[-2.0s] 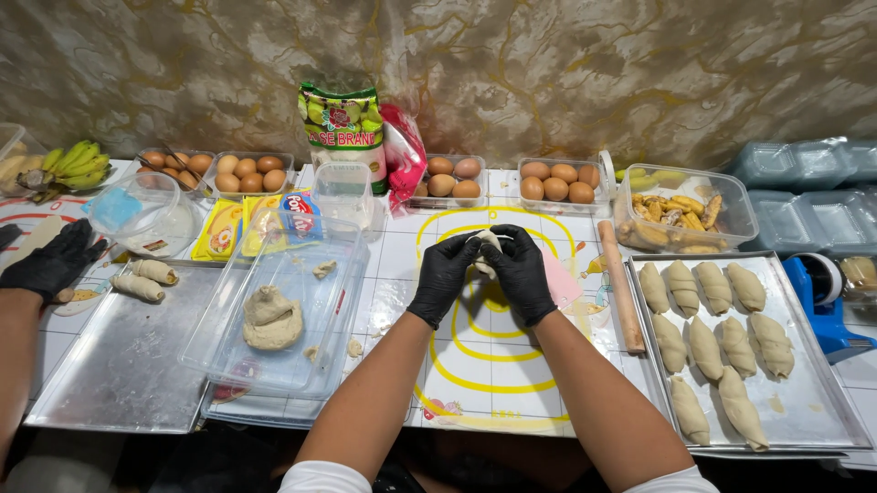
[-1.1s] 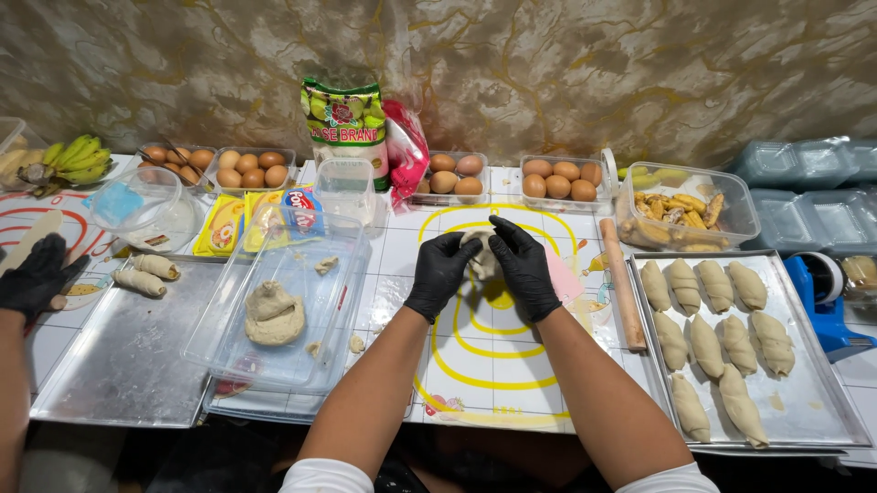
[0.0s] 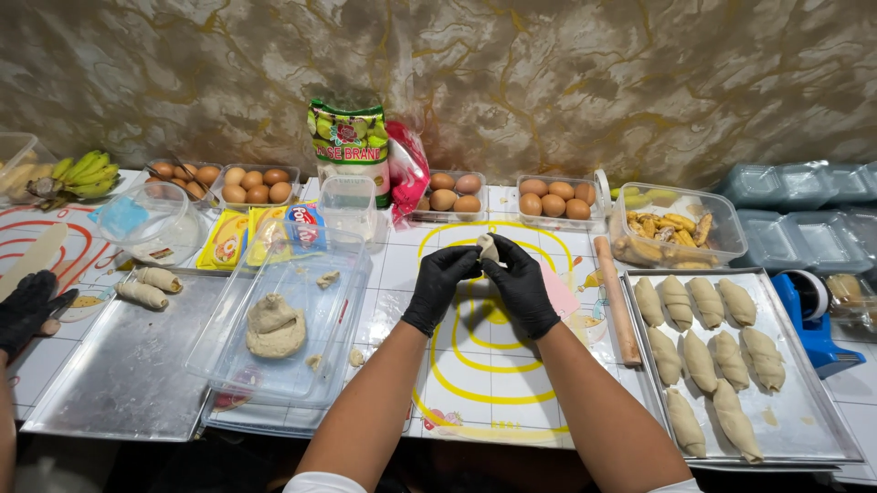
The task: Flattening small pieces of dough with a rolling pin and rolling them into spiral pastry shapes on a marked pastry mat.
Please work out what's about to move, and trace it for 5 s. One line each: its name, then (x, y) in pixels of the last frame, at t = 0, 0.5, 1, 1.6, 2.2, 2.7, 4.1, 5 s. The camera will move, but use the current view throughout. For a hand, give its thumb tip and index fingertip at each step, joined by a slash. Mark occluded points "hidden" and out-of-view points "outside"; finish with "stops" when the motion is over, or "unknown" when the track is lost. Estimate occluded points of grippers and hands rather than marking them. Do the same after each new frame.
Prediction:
small piece of dough: (488, 249) (473, 260) (440, 269) (444, 290) (484, 253) (489, 264) (474, 259) (462, 273)
left hand: (477, 254)/(477, 248) (488, 257)/(487, 242) (429, 231)/(443, 258) (417, 230)/(437, 265) (472, 250)/(471, 233) (492, 271)/(484, 241) (480, 255)/(463, 241) (449, 249)/(464, 261)
right hand: (480, 261)/(487, 232) (466, 279)/(479, 247) (503, 248)/(514, 226) (494, 254)/(499, 233) (489, 256)/(490, 241) (488, 260)/(495, 244) (484, 259)/(485, 240) (469, 263)/(466, 258)

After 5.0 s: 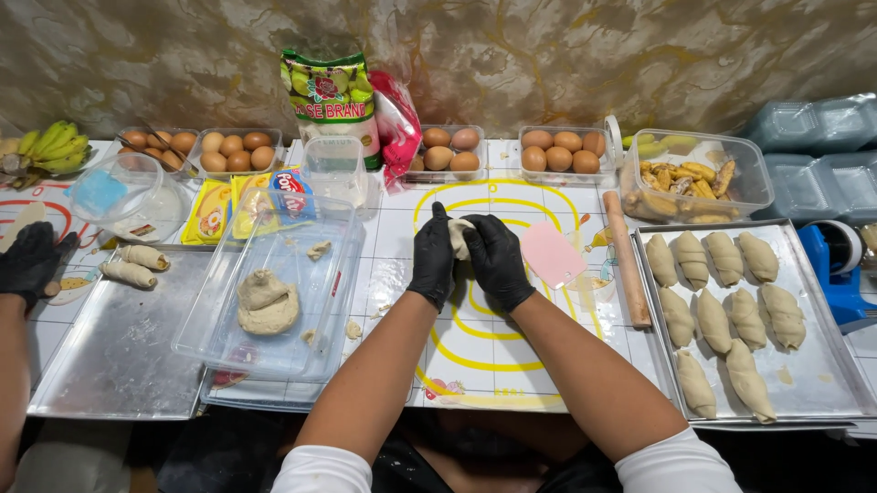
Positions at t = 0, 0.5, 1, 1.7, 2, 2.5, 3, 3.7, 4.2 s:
small piece of dough: (459, 237) (443, 248) (483, 229) (481, 224) (485, 226) (487, 228) (479, 225) (472, 228) (486, 229)
left hand: (444, 210)/(461, 223) (414, 197)/(444, 233) (477, 207)/(477, 224) (482, 224)/(474, 220) (490, 224)/(484, 214) (484, 221)/(483, 204) (479, 222)/(474, 214) (480, 220)/(483, 216) (493, 236)/(489, 216)
right hand: (466, 226)/(462, 221) (448, 250)/(448, 226) (491, 211)/(491, 203) (493, 208)/(490, 191) (487, 218)/(486, 204) (496, 216)/(492, 207) (484, 223)/(485, 203) stops

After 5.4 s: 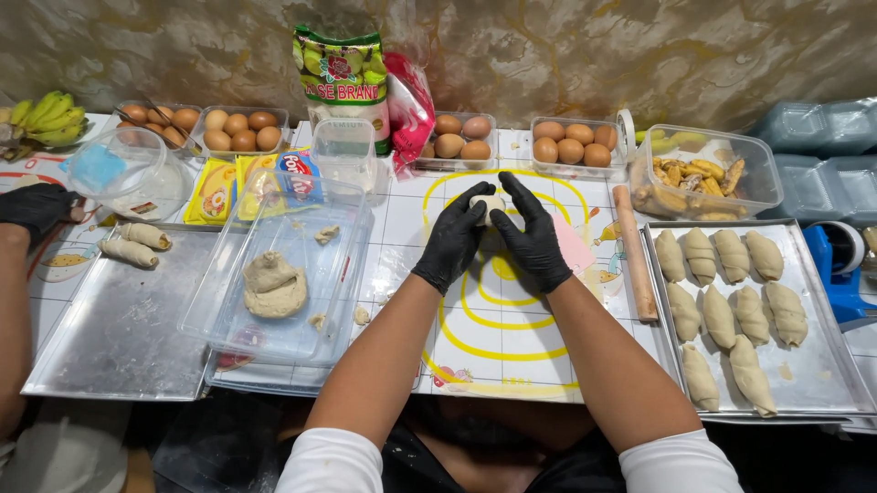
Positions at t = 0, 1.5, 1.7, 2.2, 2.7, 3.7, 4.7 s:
small piece of dough: (486, 208) (501, 221) (492, 221) (500, 212) (503, 217) (492, 215) (506, 223)
left hand: (485, 200)/(486, 183) (501, 210)/(495, 206) (484, 202)/(482, 202) (503, 216)/(495, 210) (499, 210)/(493, 213) (504, 216)/(491, 199) (520, 243)/(501, 203)
right hand: (492, 214)/(505, 175) (507, 205)/(506, 199) (501, 207)/(498, 199) (499, 209)/(501, 198) (496, 207)/(498, 194) (495, 207)/(490, 191) (508, 203)/(507, 197)

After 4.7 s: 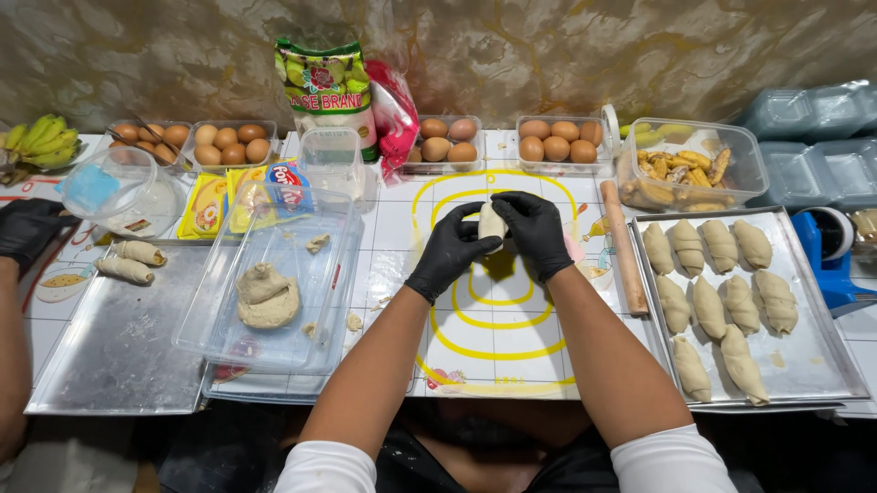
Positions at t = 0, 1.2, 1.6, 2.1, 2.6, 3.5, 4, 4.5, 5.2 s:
small piece of dough: (491, 223) (490, 257) (486, 258) (488, 254) (483, 250) (497, 256) (498, 251) (499, 246) (488, 244)
left hand: (505, 243)/(485, 204) (529, 223)/(521, 177) (525, 206)/(520, 178) (521, 198)/(515, 195) (483, 183)/(482, 174) (530, 274)/(508, 224) (530, 269)/(496, 219) (530, 268)/(491, 215) (536, 303)/(504, 245)
right hand: (492, 203)/(490, 197) (556, 181)/(551, 176) (552, 182)/(546, 176) (559, 182)/(550, 176) (576, 179)/(561, 172) (581, 182)/(564, 176) stops

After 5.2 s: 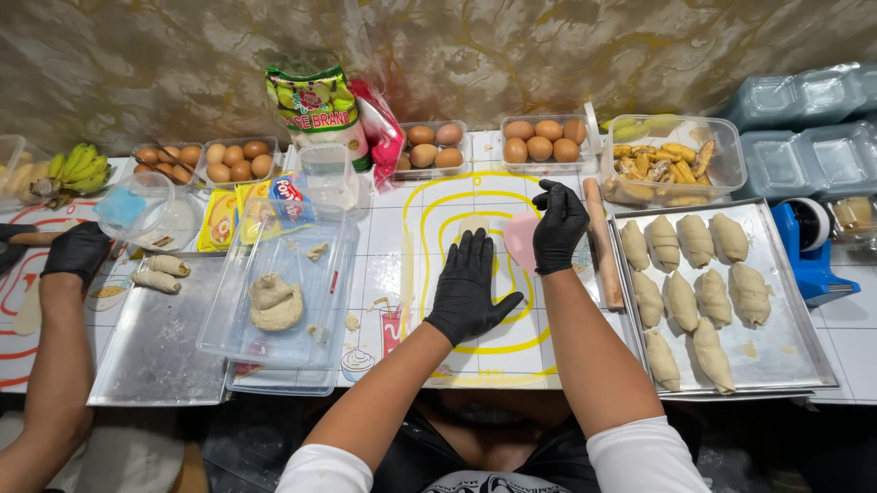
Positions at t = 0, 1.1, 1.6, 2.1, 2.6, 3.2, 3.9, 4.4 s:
left hand: (518, 298)/(489, 244) (519, 291)/(495, 235) (512, 320)/(485, 264) (523, 282)/(492, 225) (522, 318)/(489, 261) (507, 332)/(479, 271) (518, 286)/(486, 232) (509, 341)/(481, 276)
right hand: (560, 188)/(543, 183) (544, 192)/(533, 187) (519, 264)/(535, 230) (527, 256)/(543, 226) (531, 250)/(547, 221) stops

